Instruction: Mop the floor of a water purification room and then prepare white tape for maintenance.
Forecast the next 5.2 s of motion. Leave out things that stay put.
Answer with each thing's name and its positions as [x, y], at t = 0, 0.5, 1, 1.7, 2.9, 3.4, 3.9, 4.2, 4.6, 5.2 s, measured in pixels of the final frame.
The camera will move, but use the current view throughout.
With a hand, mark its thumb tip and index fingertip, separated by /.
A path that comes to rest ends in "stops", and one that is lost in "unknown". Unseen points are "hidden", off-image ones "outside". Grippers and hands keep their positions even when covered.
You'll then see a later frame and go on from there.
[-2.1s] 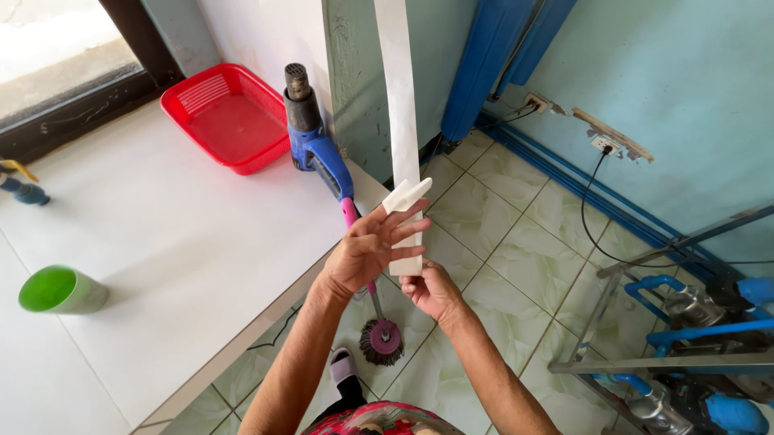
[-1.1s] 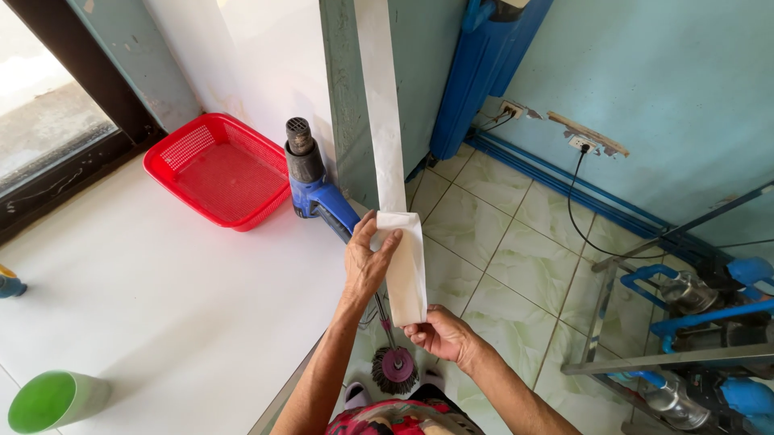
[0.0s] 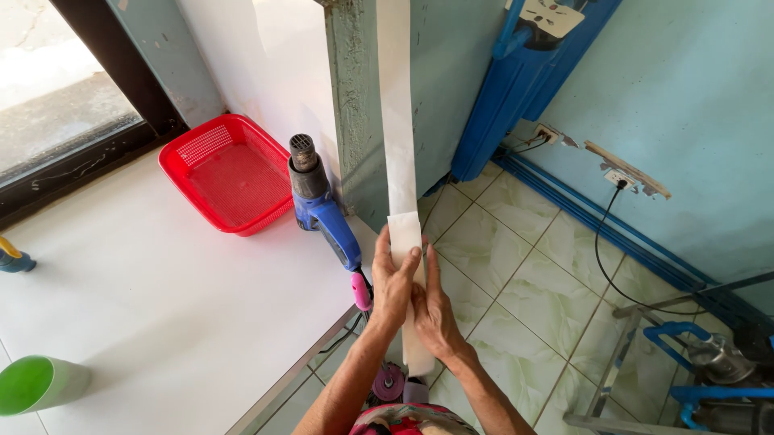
white paper tape strip: [406, 248] [419, 260] [423, 167] [403, 129] outside outside outside outside outside outside
left hand: [413, 250]/[381, 222] [420, 231]/[430, 217] [420, 228]/[430, 199] [419, 173]/[405, 157] outside outside outside outside outside outside
right hand: [420, 285]/[432, 247] [433, 283]/[420, 258] [433, 183]/[433, 189] [419, 153]/[433, 137] outside outside unknown

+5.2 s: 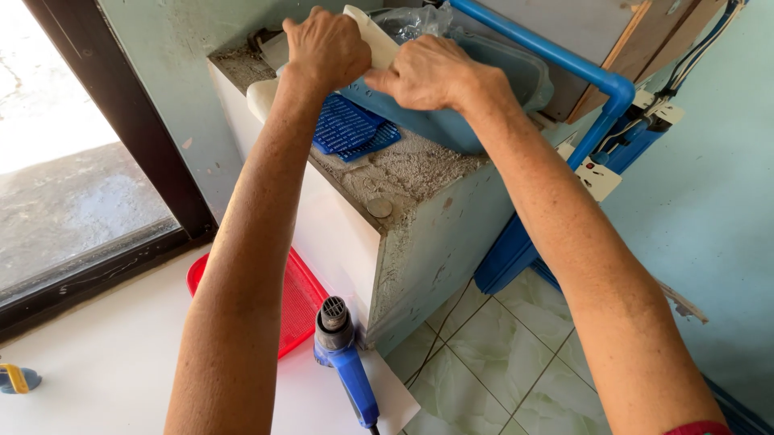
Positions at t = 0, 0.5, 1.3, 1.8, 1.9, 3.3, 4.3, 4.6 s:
white paper tape strip: [376, 41] [365, 54] [384, 43] hidden hidden hidden hidden hidden
left hand: [352, 52]/[346, 50] [351, 43]/[353, 47] [373, 52]/[352, 38] unknown
right hand: [376, 82]/[415, 94] [377, 79]/[380, 61] [468, 128]/[503, 113] [509, 260]/[527, 238] [464, 346]/[463, 333] outside outside outside

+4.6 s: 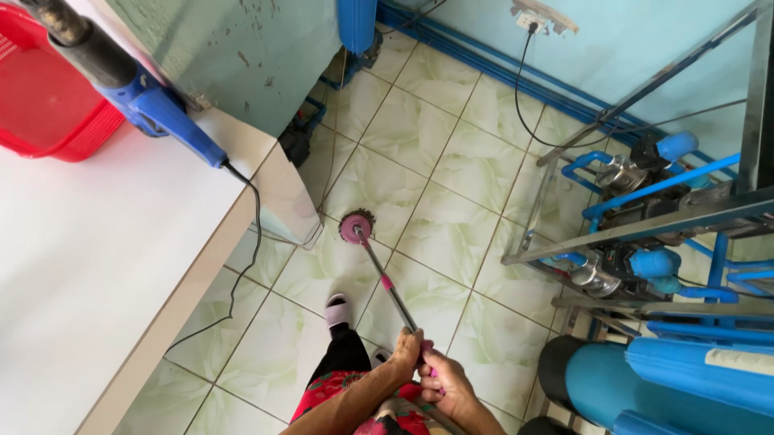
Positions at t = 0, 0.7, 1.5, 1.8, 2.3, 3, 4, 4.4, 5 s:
pink spin mop: [387, 282] [343, 158] [357, 193] [350, 176] [398, 147] [386, 138] [502, 156] [470, 194] [413, 177]
left hand: [424, 329]/[423, 332] [354, 213]/[362, 226] [402, 239]/[407, 248] [391, 230]/[386, 233] [413, 207]/[411, 212] [410, 190]/[406, 190] [483, 205]/[479, 206] [455, 249]/[457, 254] [426, 230]/[424, 227]
right hand: [428, 346]/[428, 352] [358, 199]/[356, 205] [405, 239]/[398, 234] [393, 220]/[385, 216] [415, 201]/[410, 196] [415, 188]/[412, 184] [496, 209]/[497, 206] [468, 254]/[463, 254] [426, 231]/[420, 225]

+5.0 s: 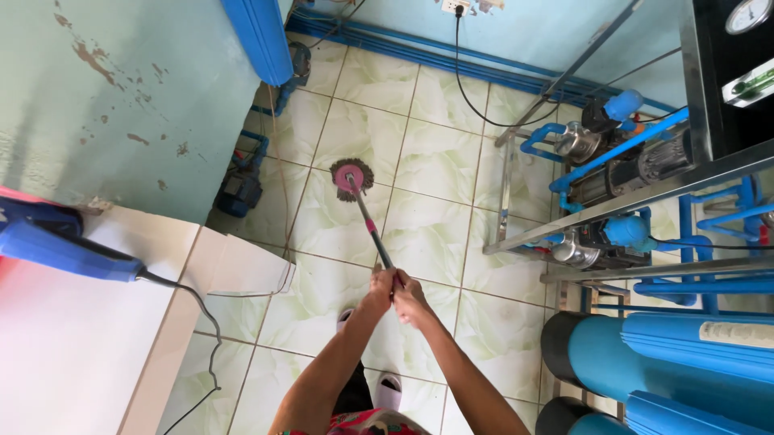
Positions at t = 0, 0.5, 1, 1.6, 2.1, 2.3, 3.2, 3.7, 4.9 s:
pink spin mop: [370, 226] [368, 305] [334, 273] [400, 320] [405, 249] [419, 266] [441, 247] [452, 305] [453, 296]
left hand: [396, 269]/[394, 266] [418, 340]/[426, 343] [376, 305]/[375, 305] [446, 357]/[445, 355] [432, 293]/[428, 292] [432, 314]/[424, 307] [455, 299]/[450, 301] [454, 376]/[448, 365] [463, 352]/[450, 332]
right hand: [395, 281]/[389, 274] [430, 360]/[418, 347] [383, 325]/[376, 325] [468, 387]/[464, 369] [445, 312]/[436, 313] [440, 342]/[436, 341] [455, 301]/[456, 301] [452, 383]/[446, 388] [460, 357]/[457, 369]

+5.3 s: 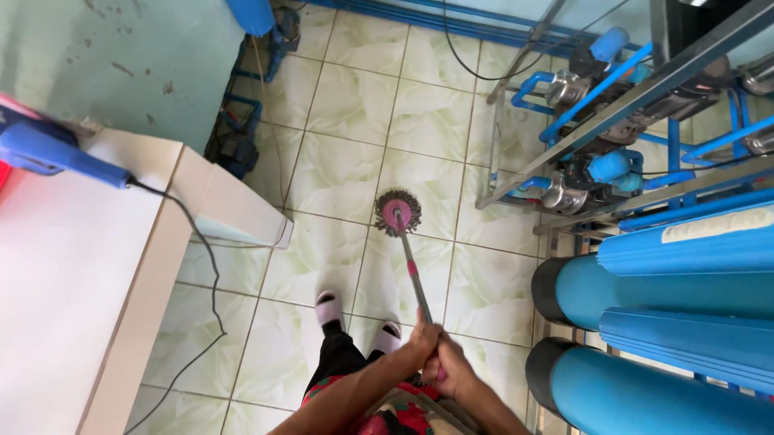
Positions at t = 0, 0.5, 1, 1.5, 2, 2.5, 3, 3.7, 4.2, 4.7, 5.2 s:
pink spin mop: [411, 267] [389, 263] [348, 353] [334, 322] [304, 328] [279, 361] [274, 323] [274, 317] [280, 321] [282, 368] [280, 331]
left hand: [438, 323]/[423, 308] [412, 316]/[401, 302] [382, 409]/[373, 393] [366, 363]/[363, 357] [352, 366]/[354, 358] [318, 392]/[321, 396] [313, 355]/[316, 361] [311, 347]/[311, 352] [310, 348]/[313, 352] [320, 411]/[318, 405] [315, 375]/[309, 370]
right hand: [432, 329]/[428, 337] [399, 328]/[395, 335] [372, 418]/outside [349, 388]/[345, 393] [330, 382]/[332, 396] [296, 417]/[296, 428] [294, 374]/[297, 388] [296, 360]/[296, 378] [296, 365]/[295, 378] [301, 431]/outside [295, 384]/[293, 402]

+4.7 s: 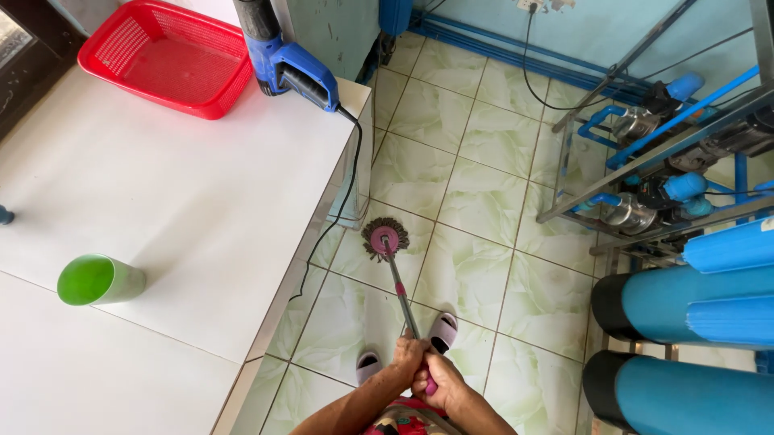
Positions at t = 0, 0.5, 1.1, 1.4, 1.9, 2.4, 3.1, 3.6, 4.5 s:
pink spin mop: [400, 290] [395, 263] [408, 356] [400, 365] [391, 335] [389, 333] [377, 329] [360, 273] [367, 247]
left hand: [426, 338]/[419, 337] [417, 311]/[407, 310] [441, 411]/[434, 403] [428, 402]/[429, 401] [419, 379]/[413, 376] [421, 377]/[414, 371] [420, 367]/[413, 361] [393, 303]/[393, 309] [417, 272]/[401, 275]
right hand: [422, 340]/[418, 355] [409, 307]/[409, 320] [442, 426]/[439, 433] [425, 425]/[422, 426] [417, 391]/[416, 408] [423, 392]/[418, 400] [419, 385]/[410, 378] [399, 321]/[395, 313] [421, 275]/[414, 277]

